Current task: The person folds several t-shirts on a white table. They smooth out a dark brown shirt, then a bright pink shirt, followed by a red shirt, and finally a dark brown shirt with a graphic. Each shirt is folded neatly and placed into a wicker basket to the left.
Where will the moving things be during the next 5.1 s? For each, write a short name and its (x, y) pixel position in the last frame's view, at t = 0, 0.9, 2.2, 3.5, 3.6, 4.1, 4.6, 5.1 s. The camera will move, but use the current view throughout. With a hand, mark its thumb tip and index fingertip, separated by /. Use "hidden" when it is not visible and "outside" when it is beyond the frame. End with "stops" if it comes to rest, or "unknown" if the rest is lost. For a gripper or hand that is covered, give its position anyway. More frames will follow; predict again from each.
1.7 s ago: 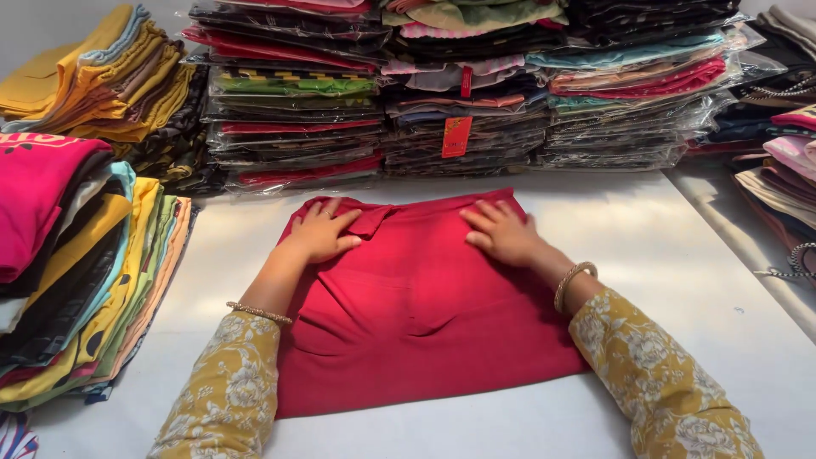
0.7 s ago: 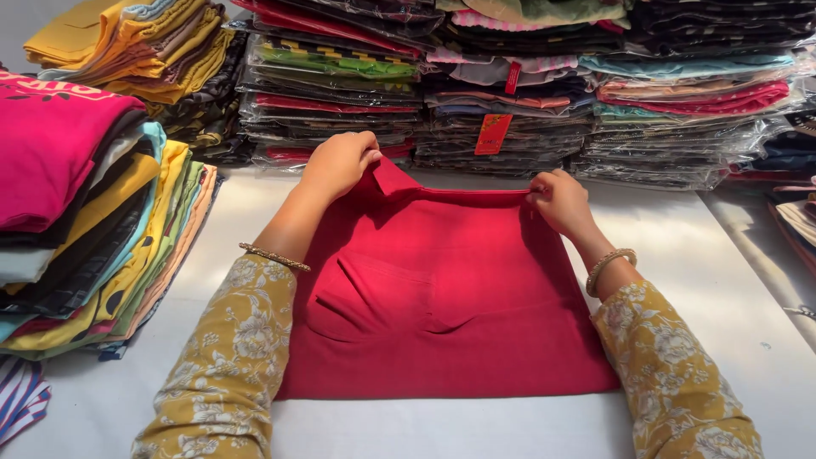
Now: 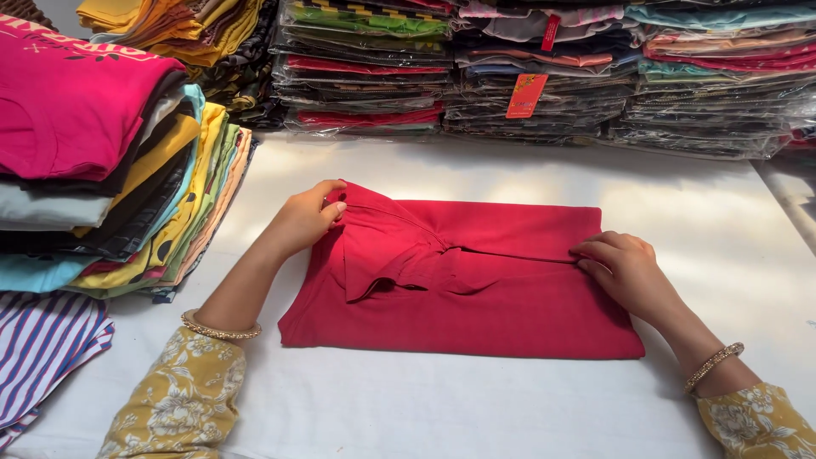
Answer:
left hand: (342, 204)/(343, 189) (322, 202)/(329, 189) (358, 225)/(360, 219) (341, 223)/(348, 202) (361, 285)/(370, 256) (372, 256)/(373, 247) (345, 213)/(353, 209) (339, 212)/(335, 206)
right hand: (581, 263)/(575, 252) (582, 260)/(573, 251) (621, 252)/(597, 238) (588, 258)/(584, 231) (578, 276)/(572, 246) (585, 259)/(578, 248) (579, 281)/(571, 264) (596, 237)/(599, 219)

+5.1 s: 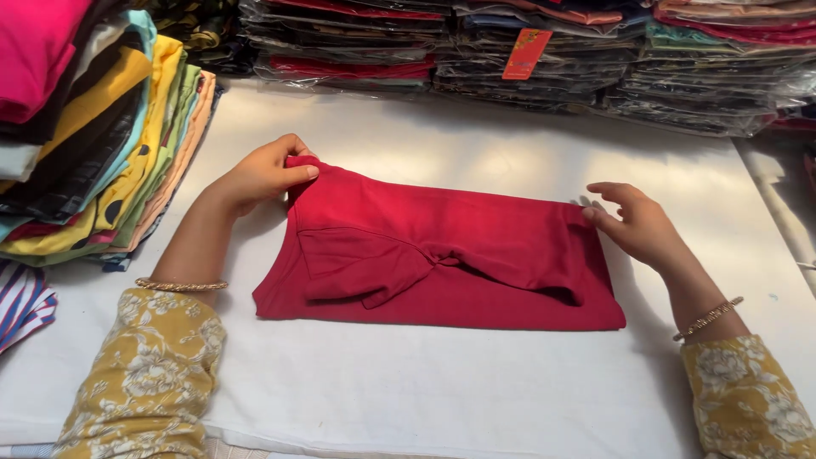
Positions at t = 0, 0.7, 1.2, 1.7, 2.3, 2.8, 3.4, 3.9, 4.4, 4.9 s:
red t-shirt: (444, 252) (450, 235) (446, 243) (436, 236) (340, 255) (350, 245) (528, 245) (512, 247) (485, 229) (487, 225)
left hand: (314, 173)/(309, 166) (409, 228)/(409, 184) (594, 357)/(587, 313) (590, 297)/(587, 285) (280, 289)/(262, 287) (273, 286)/(257, 278) (438, 136)/(453, 114) (430, 269)/(449, 260) (476, 191)/(475, 162) (482, 202)/(484, 163)
right hand: (584, 212)/(587, 194) (540, 218)/(538, 180) (578, 210)/(584, 210) (598, 171)/(598, 163) (291, 169)/(280, 162) (335, 141)/(333, 135) (650, 160)/(640, 136) (588, 309)/(575, 293) (511, 189)/(515, 151) (499, 201)/(502, 165)

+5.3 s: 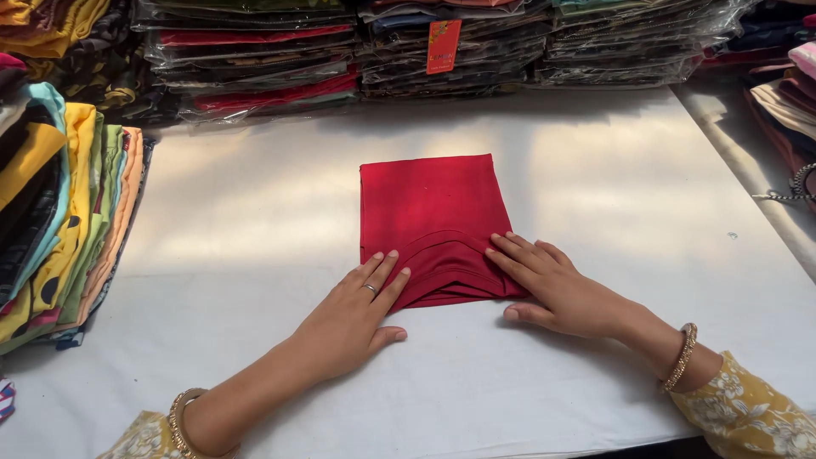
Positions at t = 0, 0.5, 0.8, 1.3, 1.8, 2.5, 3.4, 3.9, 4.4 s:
red t-shirt: (433, 229) (439, 247) (441, 251) (322, 424) outside outside outside stops
left hand: (407, 329)/(404, 272) (371, 303)/(383, 282) (381, 283)/(386, 273) (154, 306)/(174, 270) unknown
right hand: (502, 313)/(489, 248) (502, 330)/(498, 276) (510, 305)/(512, 268) (496, 247)/(482, 211) outside outside (577, 167)/(572, 136) (704, 145)/(688, 104) (764, 170)/(751, 109)

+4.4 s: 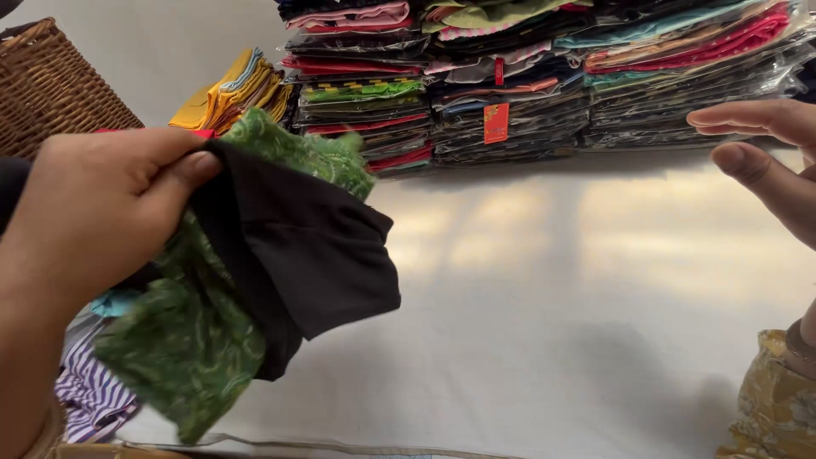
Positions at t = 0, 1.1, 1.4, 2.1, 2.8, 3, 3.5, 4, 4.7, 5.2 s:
dark brown t-shirt with logo: (306, 249) (661, 172) (579, 218) (473, 210) (468, 209) (489, 219) (495, 224) (474, 231) (467, 132) (467, 231)
green paisley garment: (191, 325) hidden hidden (224, 279) stops
right hand: (708, 151)/(707, 111) (656, 113)/(645, 106) (613, 138)/(610, 128) (623, 151)/(614, 134) (703, 132)/(693, 131) (647, 149)/(638, 170) (607, 251)/(607, 245) (650, 257)/(642, 249) (622, 123)/(623, 90) (623, 270)/(615, 259)

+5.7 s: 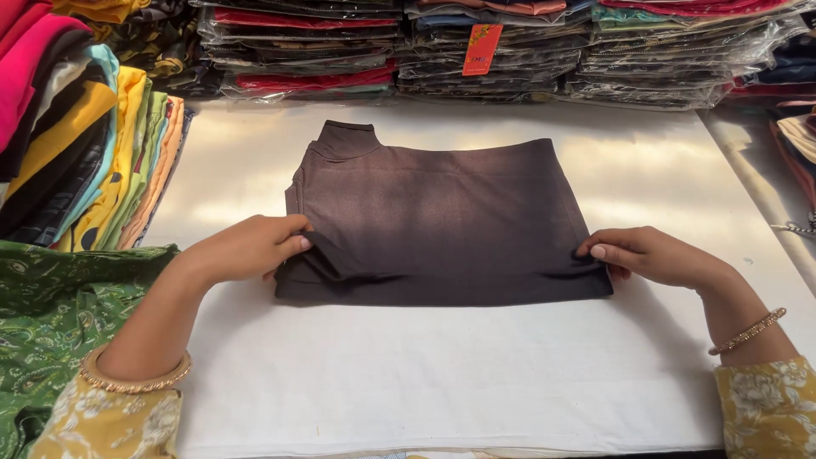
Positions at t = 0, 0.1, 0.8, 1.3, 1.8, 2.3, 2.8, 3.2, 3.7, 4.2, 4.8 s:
dark brown t-shirt with logo: (440, 223) (439, 221) (435, 221) (427, 228) (442, 233) (456, 244) (448, 256) (443, 260) (440, 256) (442, 249) (430, 250)
left hand: (310, 243)/(306, 248) (311, 235)/(312, 233) (284, 284)/(294, 256) (382, 292)/(386, 244) (291, 158)/(288, 155) (344, 162)/(347, 147) (313, 195)/(314, 185) (280, 183)/(299, 179) (260, 193)/(270, 180) (296, 195)/(287, 186) (570, 320)/(570, 293)
right hand: (587, 252)/(582, 260) (588, 249)/(579, 258) (581, 253)/(577, 228) (545, 264)/(536, 223) (567, 192)/(567, 163) (550, 175)/(549, 162) (578, 204)/(573, 192) (573, 202)/(550, 190) (556, 197)/(551, 178) (555, 190)/(558, 178) (556, 193)/(560, 182)

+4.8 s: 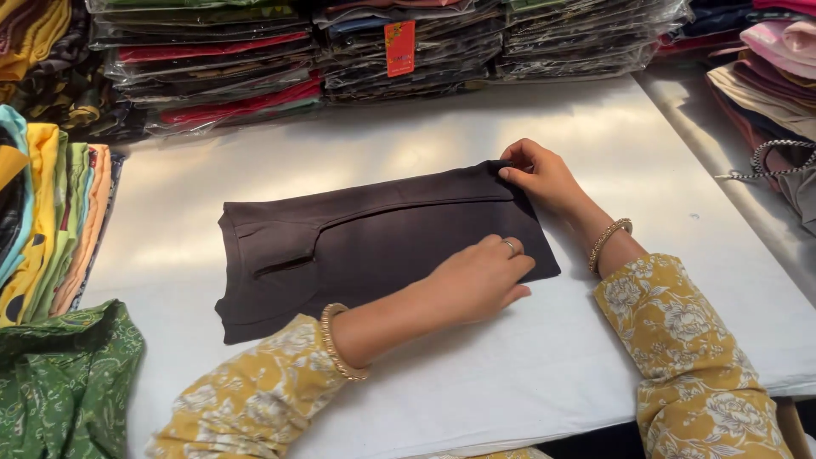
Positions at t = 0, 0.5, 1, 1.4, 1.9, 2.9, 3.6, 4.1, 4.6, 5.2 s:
dark brown t-shirt with logo: (383, 242) (371, 252) (314, 267) (301, 280) (282, 252) (414, 228) (413, 238) (404, 224) (399, 246) outside
left hand: (521, 291)/(519, 265) (516, 256)/(514, 247) (266, 321)/(250, 316) (230, 351)/(200, 340) (194, 310)/(181, 300) (342, 300)/(354, 287) (397, 213)/(383, 178) (351, 301)/(351, 272) (322, 287)/(338, 260) outside
right hand: (502, 172)/(505, 161) (508, 175)/(491, 172) (291, 178)/(269, 180) (235, 219)/(219, 210) (275, 156)/(265, 132) (503, 283)/(492, 267) (428, 216)/(427, 179) (496, 278)/(485, 251) (495, 263)/(481, 243) outside

